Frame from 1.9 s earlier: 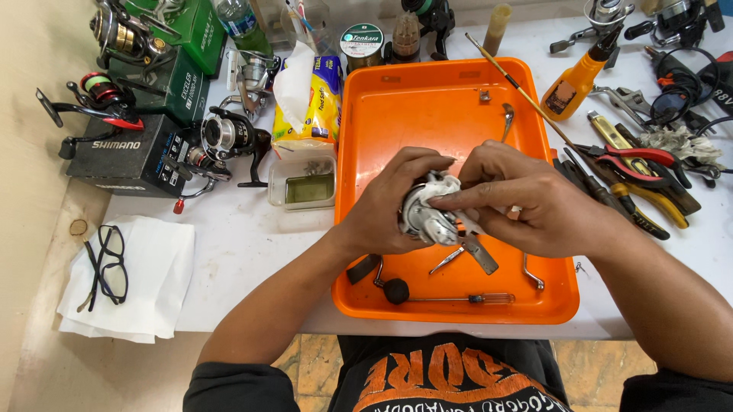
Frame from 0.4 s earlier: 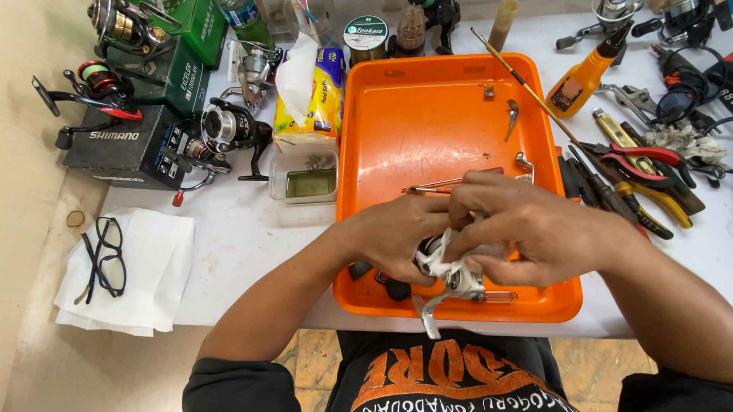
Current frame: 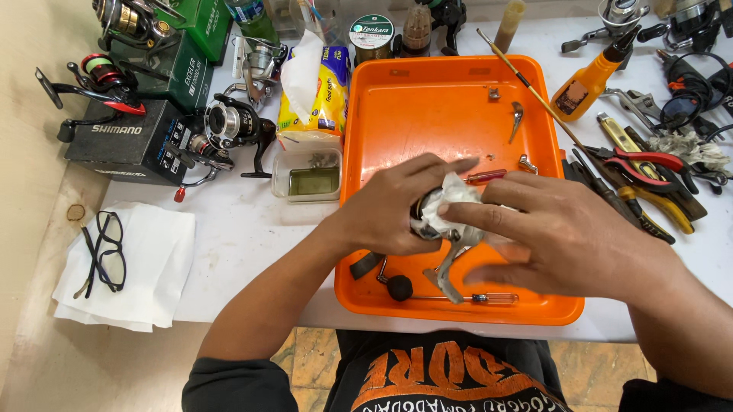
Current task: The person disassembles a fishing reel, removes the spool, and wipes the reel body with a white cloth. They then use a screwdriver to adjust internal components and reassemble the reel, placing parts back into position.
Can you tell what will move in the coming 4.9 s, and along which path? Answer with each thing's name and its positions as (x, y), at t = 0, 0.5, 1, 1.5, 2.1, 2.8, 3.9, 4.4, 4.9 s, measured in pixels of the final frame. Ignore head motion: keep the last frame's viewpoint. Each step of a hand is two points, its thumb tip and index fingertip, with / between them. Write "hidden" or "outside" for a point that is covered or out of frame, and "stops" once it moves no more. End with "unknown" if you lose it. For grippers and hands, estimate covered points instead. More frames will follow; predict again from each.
silver spinning reel body: (442, 229) (429, 184) (425, 182) (432, 192) (410, 209) (438, 238) (444, 238) (387, 171) (418, 202)
crumpled white cloth: (449, 203) (453, 195) (446, 247) (482, 204) (461, 220) (473, 222) (505, 207) (514, 230) (514, 230)
small silver metal reel cover piece: (494, 95) (494, 95) (494, 95) (494, 95) (494, 95) (494, 95) (494, 95) (494, 95) (476, 126)
left hand: (448, 239)/(475, 162) (451, 210)/(454, 139) (433, 208)/(452, 133) (452, 210)/(444, 130) (441, 207)/(421, 131) (453, 225)/(445, 172) (455, 206)/(458, 190) (409, 158)/(384, 105) (439, 202)/(428, 146)
right hand: (469, 281)/(445, 215) (463, 238)/(460, 216) (486, 278)/(457, 268) (485, 210)/(460, 203) (456, 254)/(440, 236) (474, 239)/(464, 222) (502, 206)/(495, 198) (510, 147)/(518, 142) (492, 97)/(494, 99)

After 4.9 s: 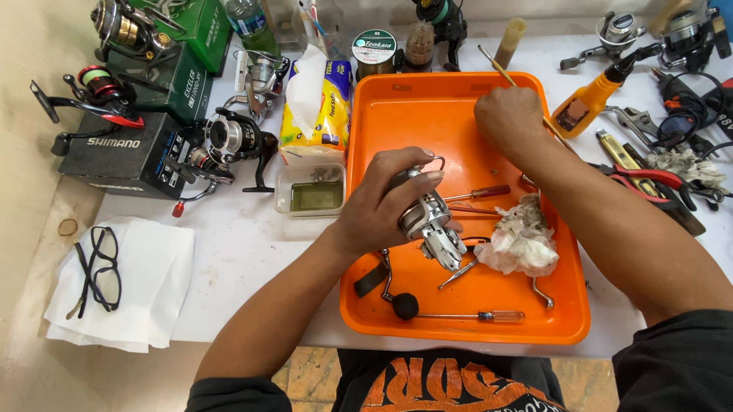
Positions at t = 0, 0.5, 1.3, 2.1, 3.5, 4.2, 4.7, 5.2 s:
silver spinning reel body: (431, 225) (441, 239) (448, 241) (418, 136) (497, 247) (487, 233) (485, 224) (481, 222)
small silver metal reel cover piece: (489, 151) (470, 181) (468, 216) (482, 209) (507, 236) (501, 215) (498, 209) (490, 209)
left hand: (451, 225)/(442, 170) (444, 224)/(448, 189) (448, 206)/(455, 205) (419, 154)/(401, 119) (502, 220)/(512, 225) (489, 204)/(506, 206) (484, 192)/(505, 194) (485, 210)/(500, 194)
right hand: (492, 111)/(494, 113) (486, 197)/(483, 181) (482, 212)/(472, 214) (491, 220)/(483, 220) (516, 237)/(510, 228) (505, 220)/(503, 218) (506, 211)/(503, 215) (498, 203)/(500, 203)

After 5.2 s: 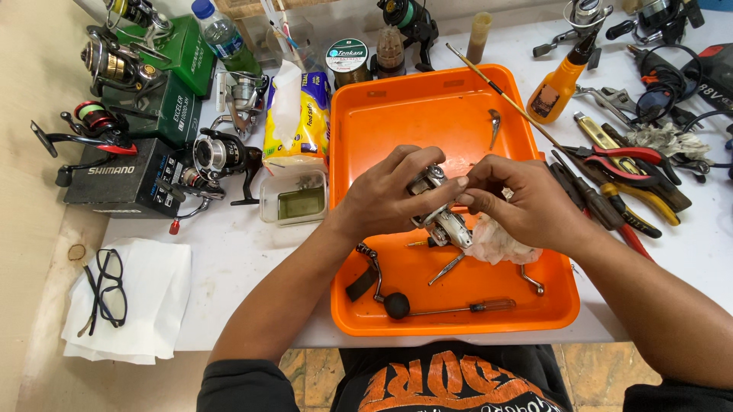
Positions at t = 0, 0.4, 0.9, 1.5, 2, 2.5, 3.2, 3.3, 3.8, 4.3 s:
silver spinning reel body: (443, 213) (406, 175) (373, 145) (391, 151) (380, 169) (373, 203) (398, 221) (406, 223) stops
left hand: (447, 201)/(458, 184) (434, 191)/(409, 128) (400, 139)/(375, 103) (413, 162)/(396, 113) (402, 174)/(382, 128) (396, 197)/(377, 159) (414, 206)/(405, 183) (416, 210)/(411, 185) (411, 211)/(411, 189) (416, 204)/(417, 187)
right hand: (465, 194)/(469, 194) (503, 136)/(510, 148) (486, 149)/(491, 150) (477, 173)/(474, 164) (491, 109)/(496, 101) (470, 88)/(472, 89) (431, 200)/(423, 197) (432, 200)/(424, 198) (433, 211)/(429, 207) (437, 206)/(434, 200)

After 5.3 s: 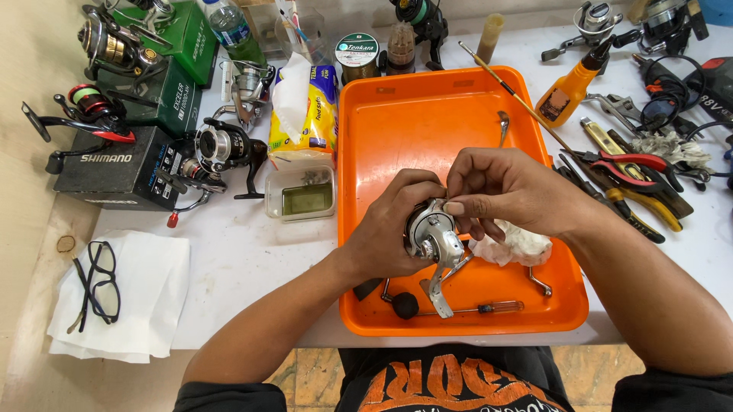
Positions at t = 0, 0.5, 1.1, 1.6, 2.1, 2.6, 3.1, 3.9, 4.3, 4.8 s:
silver spinning reel body: (435, 233) (439, 235) (442, 238) (415, 223) (406, 220) (401, 219) (409, 222) (411, 221) (417, 220) (418, 218)
black and orange screwdriver: (451, 242) (451, 242) (451, 242) (451, 242) (444, 240) (499, 182) (483, 192) stops
left hand: (450, 238)/(442, 190) (454, 264)/(444, 186) (453, 254)/(446, 186) (442, 246)/(422, 174) (428, 231)/(413, 177) (424, 228)/(403, 177) (430, 240)/(412, 184) (431, 240)/(412, 185) (433, 230)/(417, 182) (430, 223)/(418, 182)
right hand: (448, 210)/(448, 200) (450, 208)/(448, 180) (450, 204)/(443, 168) (458, 185)/(462, 188) (453, 244)/(455, 234) (495, 190)/(501, 164) (478, 197)/(481, 175) (476, 199)/(479, 176) (473, 211)/(474, 188) (481, 217)/(495, 183)

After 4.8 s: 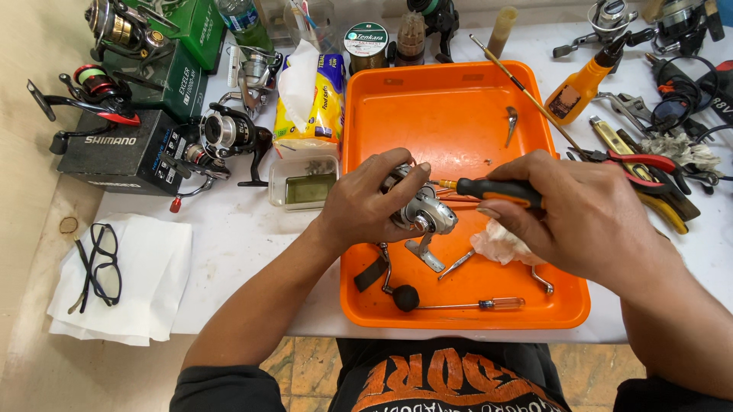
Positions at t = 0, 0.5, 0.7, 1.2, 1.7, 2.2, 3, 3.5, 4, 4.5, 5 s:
right hand: (488, 209)/(503, 176) (489, 208)/(546, 194) (507, 194)/(530, 164) (512, 196)/(533, 162) (507, 187)/(526, 168) (511, 192)/(521, 158) (505, 189)/(544, 185) (506, 214)/(526, 183) (512, 205)/(522, 166) (509, 196)/(521, 161) (504, 189)/(522, 165)

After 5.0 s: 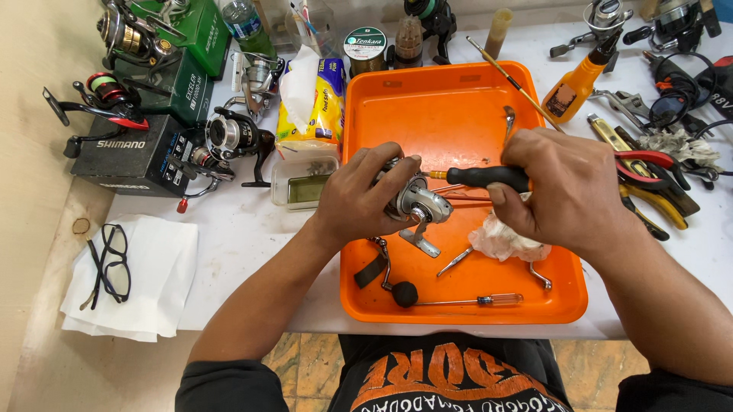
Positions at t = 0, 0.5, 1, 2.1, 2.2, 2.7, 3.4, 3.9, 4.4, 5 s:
right hand: (496, 183)/(514, 160) (491, 185)/(517, 166) (498, 178)/(532, 174) (497, 183)/(512, 153) (495, 188)/(518, 167) (496, 193)/(524, 179) (503, 182)/(512, 155) (495, 185)/(512, 159) (494, 181)/(531, 178) (492, 192)/(505, 155)

